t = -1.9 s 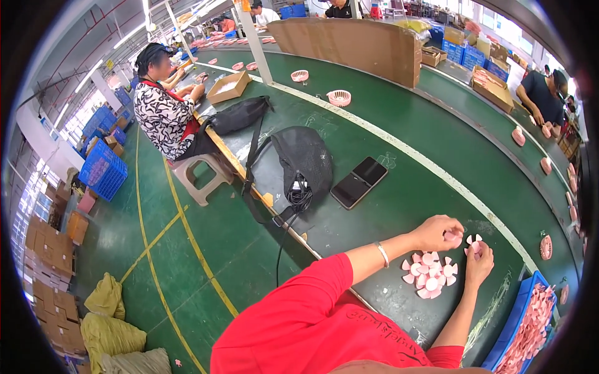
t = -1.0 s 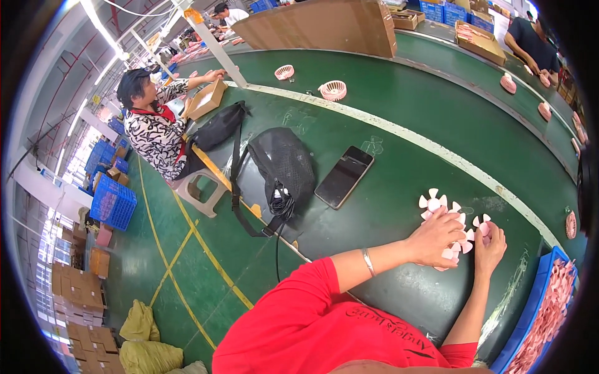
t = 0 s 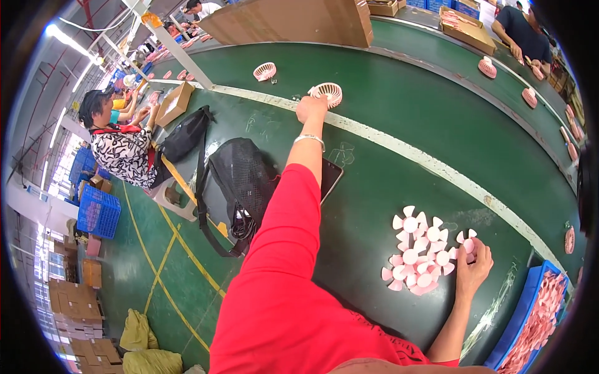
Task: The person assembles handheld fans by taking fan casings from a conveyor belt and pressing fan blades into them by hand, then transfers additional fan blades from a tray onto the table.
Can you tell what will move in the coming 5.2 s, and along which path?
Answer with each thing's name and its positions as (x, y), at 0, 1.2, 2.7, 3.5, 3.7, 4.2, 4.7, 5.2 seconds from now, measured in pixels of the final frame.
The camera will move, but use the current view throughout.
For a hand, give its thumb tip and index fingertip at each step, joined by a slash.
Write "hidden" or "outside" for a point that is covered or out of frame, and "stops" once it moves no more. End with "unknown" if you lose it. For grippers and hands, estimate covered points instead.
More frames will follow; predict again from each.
pink fan casing: (328, 94) (421, 271) (554, 216) stops
pink fan blade: (468, 243) (430, 264) hidden (553, 218) stops
pink fan blade: hidden hidden (442, 252) (451, 249) (446, 250) (447, 240) (463, 243) (471, 240)
left hand: (323, 99)/(314, 106) (432, 248)/(433, 228) (418, 229)/(413, 201) (420, 271)/(432, 236) (419, 263)/(428, 228) (426, 259)/(433, 230) (419, 244)/(420, 218) (431, 234)/(434, 206)
right hand: (464, 248)/(472, 241) (435, 259)/(448, 247) (475, 243)/(482, 233) (446, 250)/(455, 242) (445, 252)/(453, 244) (446, 249)/(449, 240) (465, 243)/(476, 238) (465, 243)/(479, 234)

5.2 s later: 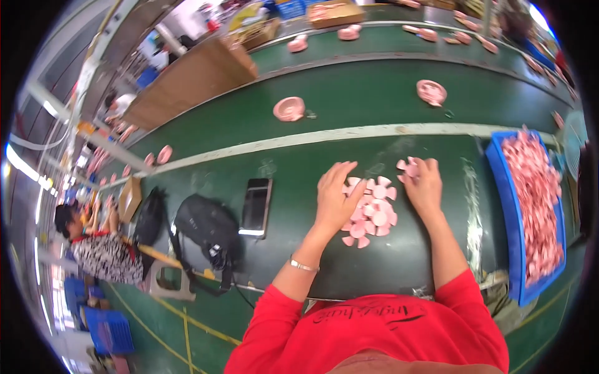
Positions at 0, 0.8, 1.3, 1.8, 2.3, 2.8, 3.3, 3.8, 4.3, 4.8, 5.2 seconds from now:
pink fan casing: (289, 108) (302, 110) (316, 155) (366, 199) (374, 201) (372, 210) (434, 93) stops
pink fan blade: (410, 170) (407, 176) (405, 169) (380, 193) (386, 195) (384, 206) hidden hidden hidden hidden hidden
pink fan blade: hidden (378, 194) (378, 194) (378, 194) (378, 194) (378, 194) (378, 194) (381, 188) (390, 181) (394, 178) (396, 178)
left hand: (362, 185)/(352, 164) (296, 116)/(297, 121) (305, 150)/(310, 147) (367, 191)/(363, 178) (380, 198)/(371, 185) (383, 205)/(375, 193) (376, 208)/(356, 178) (383, 221)/(372, 190) (376, 213)/(365, 188) (379, 214)/(370, 186) (385, 224)/(381, 190)
right hand: (404, 176)/(411, 161) (407, 181)/(412, 169) (404, 178)/(409, 164) (380, 204)/(379, 188) (380, 204)/(386, 177) (381, 210)/(390, 198) (405, 174)/(409, 161) (383, 195)/(386, 182) (391, 190)/(398, 182) (393, 186)/(396, 174) (394, 186)/(397, 176)

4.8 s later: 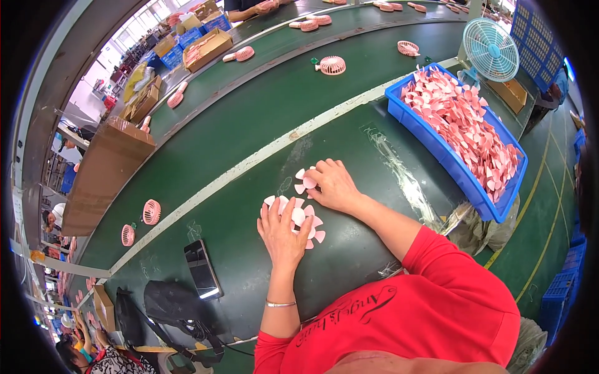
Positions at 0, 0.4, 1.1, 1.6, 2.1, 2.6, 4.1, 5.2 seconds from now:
pink fan casing: (152, 212) (152, 212) (152, 212) (152, 212) (152, 212) (152, 212) (224, 155) (258, 244)
pink fan blade: (308, 181) (311, 180) (310, 182) (310, 181) (312, 180) (313, 182) (298, 186) (281, 227)
left hand: (311, 220)/(290, 200) (322, 226)/(301, 199) (326, 231)/(304, 203) (318, 226)/(303, 205) (333, 235)/(309, 202) (323, 227)/(304, 209) (226, 159)/(224, 163) (286, 209)/(276, 200)
right hand: (312, 188)/(309, 177) (313, 188)/(311, 177) (312, 189)/(311, 179) (311, 189)/(310, 178) (313, 188)/(311, 178) (312, 190)/(312, 179) (313, 187)/(306, 175) (301, 214)/(289, 203)

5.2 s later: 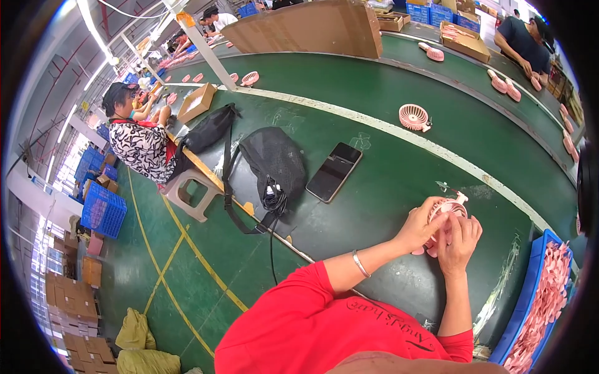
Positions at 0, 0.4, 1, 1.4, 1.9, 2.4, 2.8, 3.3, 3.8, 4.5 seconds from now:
pink fan casing: (447, 218) (453, 223) (475, 226) (517, 194) (555, 208) stops
pink fan casing: (414, 117) (414, 117) (414, 117) (414, 117) (414, 117) (487, 152) (464, 158) (508, 226) (468, 223) (451, 227)
pink fan blade: (446, 223) (449, 225) (456, 228) (512, 191) (542, 192) (542, 192) (542, 192) (542, 192) hidden hidden
pink fan blade: (435, 244) (435, 244) (435, 244) (435, 244) (426, 241) (425, 229) (435, 226) (443, 209) (449, 218) (445, 223)
left hand: (444, 213)/(442, 199) (444, 224)/(443, 210) (438, 227)/(441, 213) (416, 185)/(412, 172) (434, 146)/(429, 145) (450, 139)/(441, 140) (422, 136)/(421, 137) (434, 195)/(436, 191) (450, 223)/(447, 207) (451, 224)/(448, 207)
right hand: (444, 228)/(451, 213) (445, 230)/(464, 211) (433, 229)/(450, 219) (485, 213)/(493, 209) (425, 248)/(436, 233) (423, 241)/(431, 230) (432, 233)/(440, 225) (442, 225)/(455, 210) (448, 229)/(466, 210) (445, 226)/(456, 223)

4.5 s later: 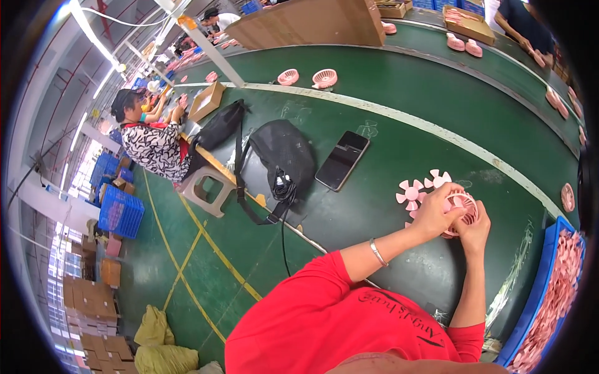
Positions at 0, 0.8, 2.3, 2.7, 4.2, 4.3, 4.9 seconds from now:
pink fan casing: (459, 211) (577, 193) stops
pink fan casing: (325, 79) (325, 79) (325, 79) (325, 79) (441, 104) (443, 102) (439, 165)
pink fan blade: (438, 181) (452, 195) (473, 201) (474, 202) (472, 201) (472, 201) (484, 195)
left hand: (461, 210)/(458, 192) (446, 200)/(451, 187) (459, 246)/(461, 202) (457, 239)/(462, 210) (430, 113)/(427, 113) (432, 113)/(430, 112) (429, 164)/(437, 167)
right hand: (456, 212)/(467, 209) (455, 213)/(458, 200) (473, 206)/(478, 197) (473, 206)/(479, 197) (469, 206)/(476, 196) (469, 206)/(476, 196) (479, 200)/(489, 190)

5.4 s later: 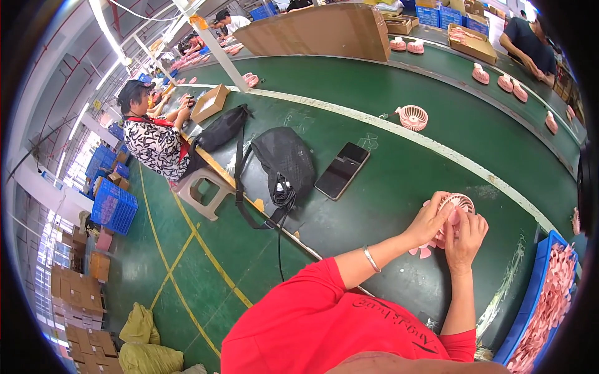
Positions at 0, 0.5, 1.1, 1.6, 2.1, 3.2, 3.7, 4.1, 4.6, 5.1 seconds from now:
pink fan casing: (455, 212) (456, 217) (451, 223) (557, 206) stops
pink fan casing: (413, 118) (413, 118) (413, 118) (413, 118) (485, 148) (430, 187) (452, 216) (452, 221) (445, 224) (506, 173)
pink fan blade: (455, 216) (455, 221) (449, 225) (498, 202) (537, 178) hidden hidden hidden hidden hidden
pink fan blade: (446, 232) (446, 232) (446, 232) (446, 232) (443, 228) (464, 213) (454, 218) (454, 220) (446, 223) (505, 170)
left hand: (450, 204)/(450, 198) (454, 221)/(451, 207) (449, 225)/(447, 212) (424, 180)/(422, 172) (454, 145)/(441, 146) (417, 174)/(422, 178) (451, 209)/(448, 200) (452, 221)/(451, 208) (448, 222)/(446, 211) (421, 179)/(421, 171)
right hand: (452, 222)/(461, 207) (451, 226)/(467, 207) (447, 226)/(458, 221) (475, 217)/(481, 208) (436, 233)/(446, 223) (457, 220)/(467, 209) (449, 223)/(458, 208) (446, 226)/(460, 209) (443, 226)/(457, 211) (484, 210)/(492, 202)

